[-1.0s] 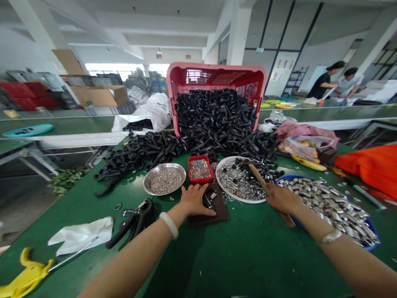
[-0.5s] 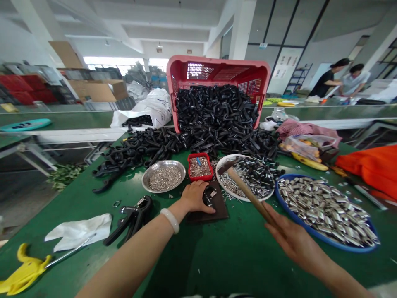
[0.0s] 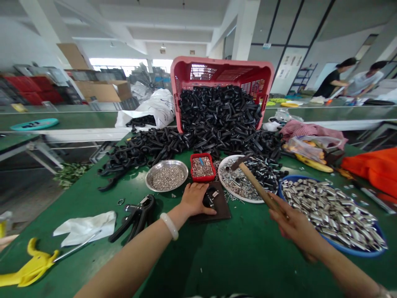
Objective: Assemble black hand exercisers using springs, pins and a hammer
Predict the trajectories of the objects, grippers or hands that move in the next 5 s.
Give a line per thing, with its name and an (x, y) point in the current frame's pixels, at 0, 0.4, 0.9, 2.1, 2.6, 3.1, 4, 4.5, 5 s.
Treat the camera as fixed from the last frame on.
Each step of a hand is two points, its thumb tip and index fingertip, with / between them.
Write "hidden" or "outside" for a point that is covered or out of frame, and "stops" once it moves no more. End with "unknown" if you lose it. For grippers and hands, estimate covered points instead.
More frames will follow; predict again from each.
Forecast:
black hand exerciser: (210, 197) (212, 196) (207, 194) (201, 191) (201, 191) (200, 192) (199, 193) (197, 190) (197, 190)
wooden-handled hammer: (265, 197) (282, 193) stops
small blue-handled pin tool: (202, 162) (202, 162) (202, 162) (199, 161) (217, 169) (220, 178) (220, 174) (212, 167) (205, 161)
left hand: (216, 214)/(209, 185) (212, 208)/(208, 192) (202, 177)/(199, 191) (201, 188)/(197, 181) (201, 188)/(197, 181) (201, 188)/(197, 182) (201, 188)/(198, 181) (177, 184)/(176, 182) (170, 177)/(170, 178)
right hand: (271, 212)/(267, 193) (244, 195)/(236, 184) (215, 189)/(214, 188) (199, 166)/(201, 164) (211, 172)/(210, 173) (212, 180)/(213, 181) (212, 175)/(213, 177) (193, 169)/(194, 170) (177, 177)/(177, 177)

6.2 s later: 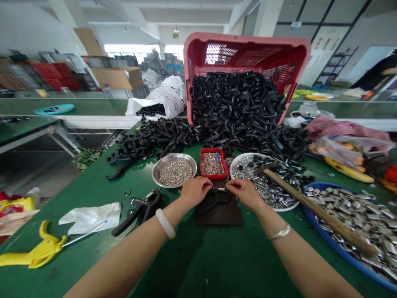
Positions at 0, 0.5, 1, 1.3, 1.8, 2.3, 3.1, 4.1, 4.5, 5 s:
black hand exerciser: (214, 198) (214, 198) (214, 198) (214, 198) (214, 198) (214, 198) (211, 196) (222, 196) stops
small silver rivet pin: (226, 185) (226, 185) (225, 183) (225, 183) (219, 181) (224, 182) (221, 189) (225, 193) stops
left hand: (210, 185)/(211, 185) (211, 187)/(212, 185) (210, 187)/(211, 186) (211, 187)/(213, 187) (222, 184)/(218, 187) (220, 184)/(218, 187) (211, 186)/(211, 188) (215, 190)/(212, 192) stops
right hand: (227, 186)/(225, 186) (227, 187)/(226, 184) (228, 185)/(225, 180) (226, 187)/(224, 181) (223, 186)/(220, 179) (228, 186)/(223, 182) (231, 192)/(222, 190) (230, 199)/(224, 190) stops

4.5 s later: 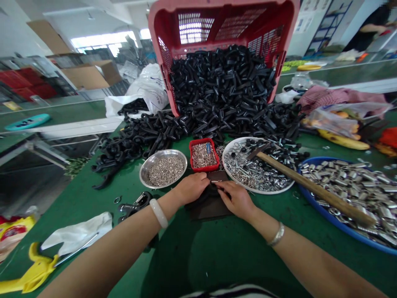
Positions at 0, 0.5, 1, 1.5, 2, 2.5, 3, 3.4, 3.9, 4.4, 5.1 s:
black hand exerciser: (210, 191) (212, 191) (212, 190) (204, 202) (204, 202) (199, 196) (199, 193) (198, 194) (204, 189) (210, 190) (211, 189)
wooden-handled hammer: (306, 183) (306, 183) (306, 183) (306, 183) (306, 183) (306, 183) (306, 183) (306, 183) (302, 183) (299, 190) (262, 203)
left hand: (206, 185)/(205, 186) (207, 185)/(206, 187) (207, 187)/(209, 188) (187, 162)/(212, 172) (186, 165)/(213, 168) (200, 173)/(202, 166) (198, 184)/(200, 180) (198, 185)/(200, 181) (207, 194)/(209, 186) (207, 202)/(210, 188) (205, 201)/(210, 186)
right hand: (220, 191)/(214, 184) (221, 190)/(214, 183) (221, 190)/(214, 183) (206, 184)/(203, 184) (207, 179)/(207, 180) (211, 184)/(210, 186) (210, 185)/(210, 187) (211, 186)/(208, 187) (262, 173)/(258, 162) (292, 193)/(289, 186) (279, 218)/(265, 191)

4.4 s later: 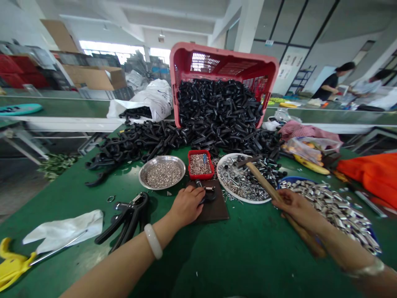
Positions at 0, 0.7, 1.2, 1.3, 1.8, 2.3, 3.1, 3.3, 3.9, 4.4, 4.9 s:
black hand exerciser: (206, 194) (207, 194) (207, 194) (206, 195) (200, 196) (201, 195) (141, 226) (140, 201) stops
wooden-handled hammer: (277, 199) (250, 205) (247, 200) (251, 194) (233, 204) (238, 199) (281, 185) (286, 188) stops
silver coil spring: hidden hidden hidden hidden hidden hidden hidden hidden hidden (316, 180) (261, 188)
left hand: (203, 204)/(206, 192) (201, 204)/(206, 191) (200, 203)/(207, 191) (199, 203)/(204, 187) (198, 203)/(198, 185) (198, 203)/(198, 185) (168, 195)/(159, 190) (209, 204)/(206, 199) (225, 198)/(222, 198) (233, 185)/(233, 183) (227, 164)/(225, 163)
right hand: (272, 200)/(270, 195) (262, 217)/(252, 195) (261, 215)/(249, 196) (262, 212)/(253, 189) (249, 214)/(238, 196) (248, 211)/(239, 195) (261, 176)/(255, 173) (254, 174)/(250, 175) (306, 201)/(295, 192) (317, 181)/(313, 173) (263, 190)/(256, 185)

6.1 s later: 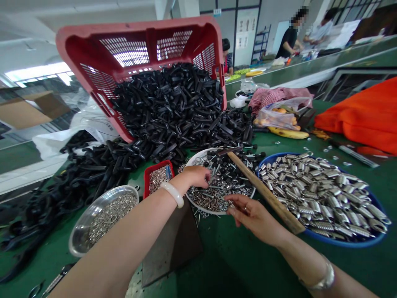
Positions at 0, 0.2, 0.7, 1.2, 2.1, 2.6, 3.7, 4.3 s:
silver coil spring: (230, 204) (230, 205) (230, 205) (234, 196) (233, 198) (232, 198) (193, 222) (184, 229)
small silver adjustment screw: hidden hidden hidden (204, 180) (210, 178) (218, 203) (193, 229) (186, 229)
left hand: (207, 186)/(210, 182) (203, 183)/(206, 180) (200, 181)/(201, 181) (203, 181)/(201, 179) (209, 184)/(209, 183) (220, 202)/(217, 202) (194, 235)/(193, 231) (191, 233)/(193, 232)
right hand: (230, 209)/(223, 199) (229, 211)/(222, 200) (229, 211)/(223, 200) (234, 200)/(231, 191) (234, 201)/(231, 190) (229, 196)/(229, 191) (198, 224)/(196, 212) (191, 229)/(176, 220)

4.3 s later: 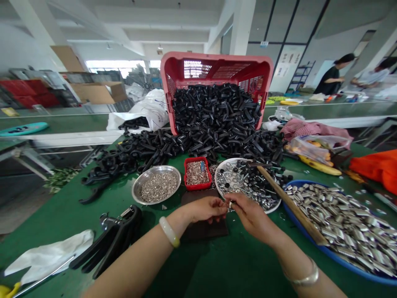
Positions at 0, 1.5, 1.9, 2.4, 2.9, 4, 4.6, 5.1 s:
silver coil spring: (230, 204) (229, 189) (215, 199) (215, 201) (219, 207) (206, 200) (210, 199) (205, 199)
black plastic exerciser handle: hidden (205, 210) (207, 220) (206, 222) (205, 230) (203, 218) (206, 216) (204, 224)
small black adjustment knob: hidden hidden hidden hidden hidden (244, 177) (216, 198) (221, 199)
left hand: (231, 211)/(228, 213) (211, 192)/(216, 197) (212, 197)/(216, 206) (212, 201)/(216, 210) (213, 205)/(220, 221) (206, 195)/(209, 202) (207, 194)/(213, 202) (211, 197)/(213, 201)
right hand: (235, 206)/(225, 196) (233, 191)/(226, 179) (221, 198)/(212, 193) (222, 201)/(211, 196) (222, 206)/(215, 204) (247, 182)/(246, 181) (216, 201)/(213, 197) (211, 202)/(215, 199)

